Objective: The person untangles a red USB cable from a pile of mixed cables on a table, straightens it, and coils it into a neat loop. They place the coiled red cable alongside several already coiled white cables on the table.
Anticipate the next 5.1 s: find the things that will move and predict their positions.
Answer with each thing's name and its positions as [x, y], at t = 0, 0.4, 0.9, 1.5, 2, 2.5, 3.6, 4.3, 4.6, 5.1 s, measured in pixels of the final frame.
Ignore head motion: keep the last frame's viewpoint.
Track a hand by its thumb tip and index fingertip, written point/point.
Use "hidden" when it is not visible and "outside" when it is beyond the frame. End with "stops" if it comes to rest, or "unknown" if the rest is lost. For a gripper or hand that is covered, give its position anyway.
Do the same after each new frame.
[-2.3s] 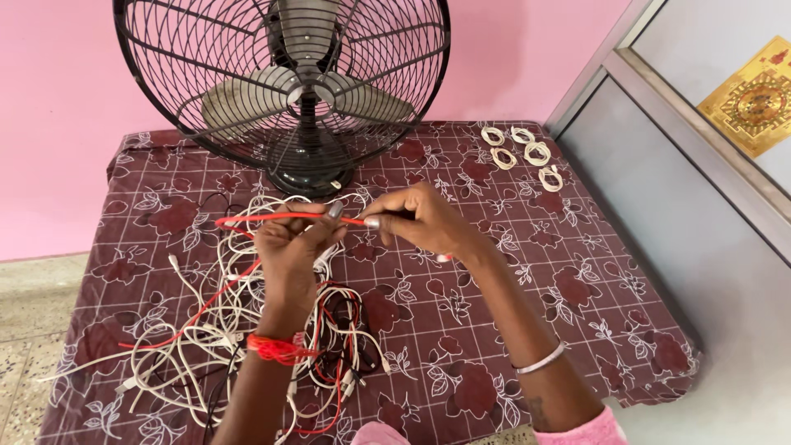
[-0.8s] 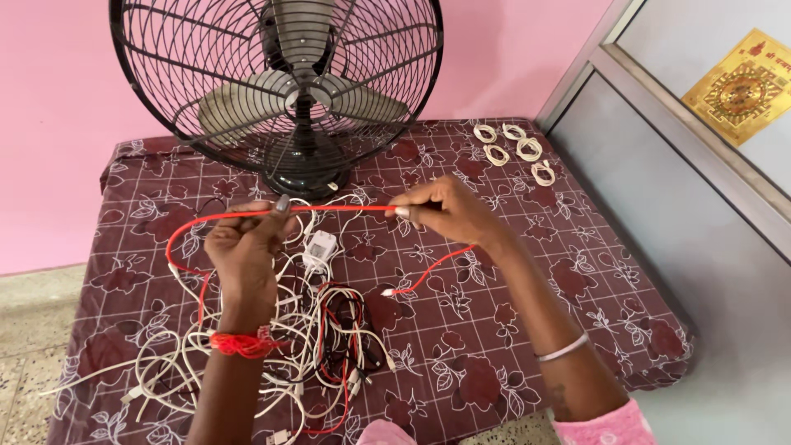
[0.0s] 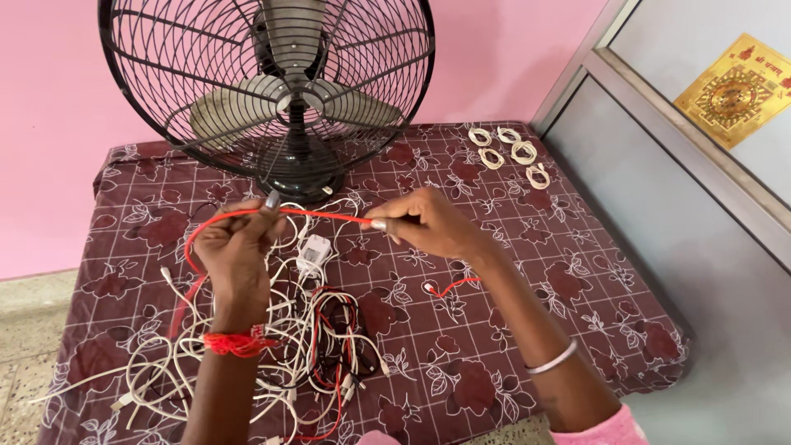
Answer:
red USB cable: [324, 214] [307, 208] [350, 214] [347, 210] [340, 210] [344, 212] [352, 221] [365, 213] [380, 215] [376, 233]
left hand: [268, 205]/[262, 203] [221, 205]/[215, 200] [331, 212]/[327, 217] [278, 214]/[276, 210] [304, 213]/[303, 206] [284, 222]/[278, 217] [326, 222]/[323, 223] [314, 215]/[317, 218] [326, 230]/[330, 220] [361, 234]/[364, 224]
right hand: [380, 226]/[364, 222] [397, 222]/[379, 215] [384, 225]/[364, 214] [410, 213]/[395, 206] [381, 215]/[353, 204] [394, 223]/[375, 214] [370, 225]/[368, 223] [400, 217]/[391, 213] [415, 207]/[408, 203] [393, 240]/[386, 236]

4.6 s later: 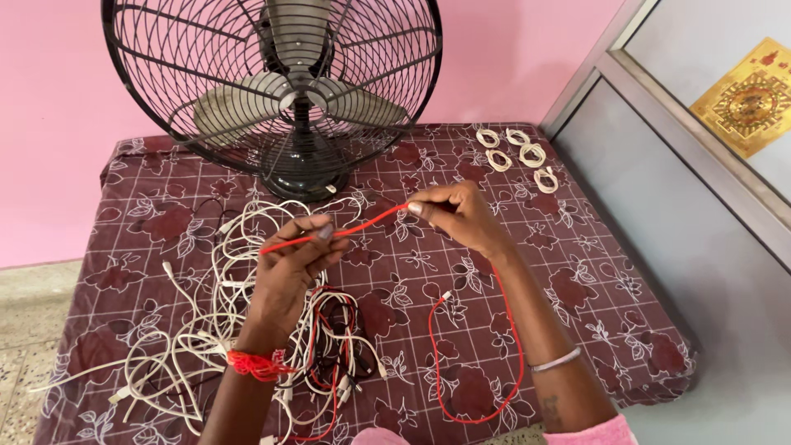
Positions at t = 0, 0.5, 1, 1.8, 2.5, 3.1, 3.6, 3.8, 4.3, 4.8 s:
red USB cable: [377, 219] [373, 237] [422, 216] [467, 200] [504, 194] [526, 200] [459, 190] [438, 202] [371, 188] [365, 110]
left hand: [321, 233]/[326, 223] [357, 238]/[360, 227] [389, 216]/[396, 210] [404, 208]/[405, 200] [418, 204]/[416, 199] [505, 215]/[507, 215] [356, 210]/[353, 215] [377, 206]/[375, 211] [257, 198]/[260, 219] [403, 224]/[393, 190]
right hand: [413, 211]/[406, 207] [390, 245]/[383, 240] [446, 223]/[439, 219] [498, 206]/[494, 204] [563, 189]/[556, 185] [551, 194]/[541, 194] [550, 178]/[541, 179] [509, 182]/[499, 183] [486, 186]/[479, 199] [414, 201]/[413, 219]

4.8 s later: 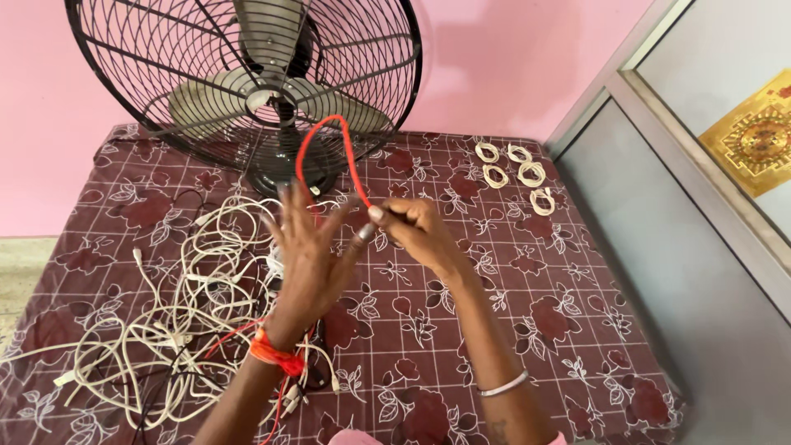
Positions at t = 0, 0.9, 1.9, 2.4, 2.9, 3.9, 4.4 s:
red USB cable: [331, 119] [276, 226] [268, 249] [304, 234] [365, 194] [375, 211] [324, 232]
left hand: [361, 236]/[353, 201] [249, 231]/[238, 211] [220, 251]/[223, 247] [273, 209]/[282, 206] [340, 267]/[338, 266] [338, 278]/[331, 283] [287, 206]/[270, 205]
right hand: [374, 215]/[374, 232] [323, 243]/[304, 244] [284, 266]/[277, 238] [307, 267]/[280, 237] [374, 200]/[377, 157] [372, 202]/[364, 178] [329, 252]/[313, 245]

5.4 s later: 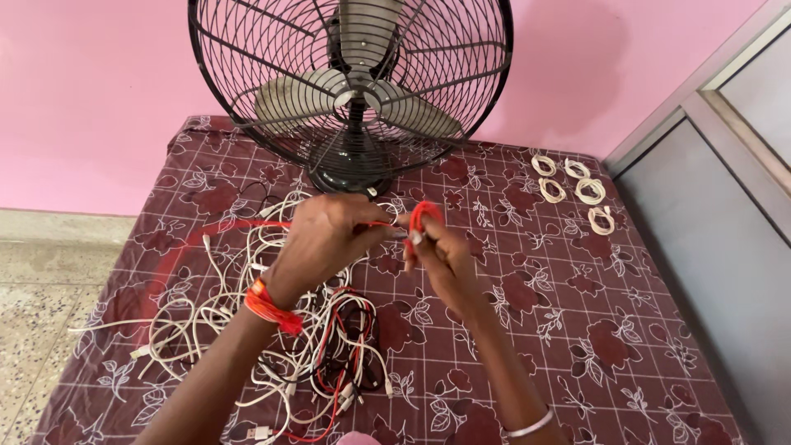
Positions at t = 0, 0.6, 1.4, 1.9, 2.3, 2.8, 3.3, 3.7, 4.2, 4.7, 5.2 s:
red USB cable: [419, 222] [396, 234] [393, 237] [390, 234] [382, 221] [358, 184] [348, 201] [363, 215] [405, 232] [396, 239] [374, 228]
left hand: [385, 227]/[383, 227] [380, 209]/[387, 239] [376, 208]/[379, 233] [368, 205]/[381, 226] [355, 192]/[372, 208] [326, 156]/[342, 171] [318, 180]/[334, 191] [332, 187]/[349, 201] [377, 210]/[390, 231] [369, 205]/[384, 231] [341, 204]/[355, 220]
right hand: [416, 237]/[400, 220] [423, 220]/[405, 243] [425, 217]/[404, 228] [424, 226]/[408, 211] [414, 224]/[395, 217] [386, 274]/[370, 263] [505, 236]/[486, 225] [407, 265]/[408, 291] [408, 233]/[417, 237] [438, 226]/[420, 217] [490, 212]/[492, 212]

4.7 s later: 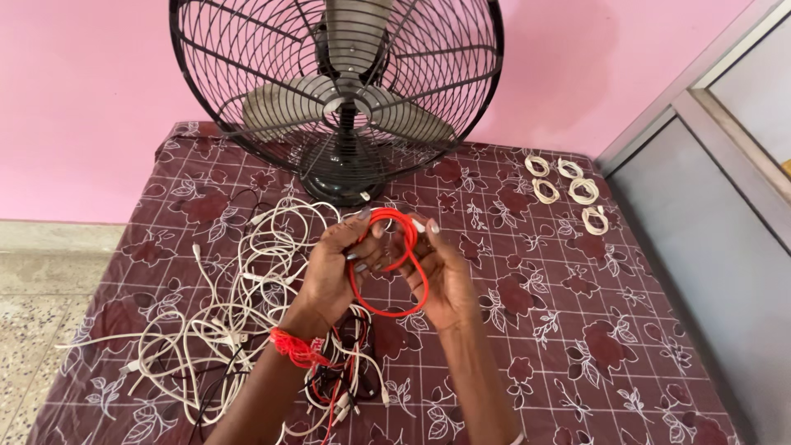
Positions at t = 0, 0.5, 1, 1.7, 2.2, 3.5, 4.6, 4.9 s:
red USB cable: [389, 245] [367, 234] [376, 241] [380, 249] [367, 255] stops
left hand: [361, 212]/[377, 237] [332, 211]/[347, 228] [345, 215]/[364, 239] [352, 227]/[368, 248] [349, 232]/[362, 245] [343, 238]/[366, 250] [351, 234]/[366, 254] [338, 232]/[363, 248]
right hand: [432, 231]/[413, 221] [483, 213]/[485, 213] [428, 217]/[441, 189] [412, 218]/[400, 199] [380, 247]/[364, 226] [395, 232]/[380, 232] [380, 248]/[370, 229] [382, 245]/[367, 223]

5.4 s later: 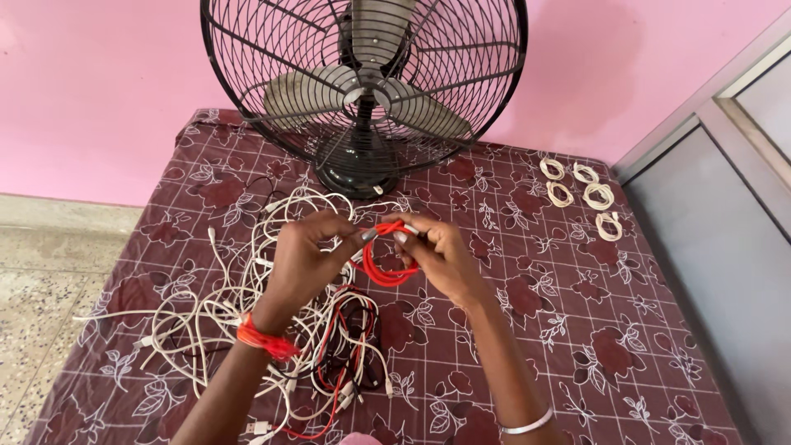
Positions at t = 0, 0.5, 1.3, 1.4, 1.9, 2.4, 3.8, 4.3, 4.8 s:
red USB cable: [389, 252] [385, 254] [372, 230] [355, 208] [354, 201] [360, 209] [383, 241] [385, 244] [391, 232]
left hand: [360, 238]/[360, 236] [361, 249]/[362, 249] [345, 245]/[354, 237] [330, 219]/[340, 213] [335, 206]/[344, 213] [340, 217]/[350, 214] [355, 236]/[368, 239] [357, 246]/[367, 246] [367, 235]/[380, 234]
right hand: [398, 242]/[385, 221] [392, 245]/[376, 226] [391, 225]/[388, 193] [391, 224]/[389, 209] [328, 272]/[327, 261] [384, 248]/[375, 254] [413, 224]/[404, 218] [425, 223]/[427, 215] [416, 223]/[410, 203]

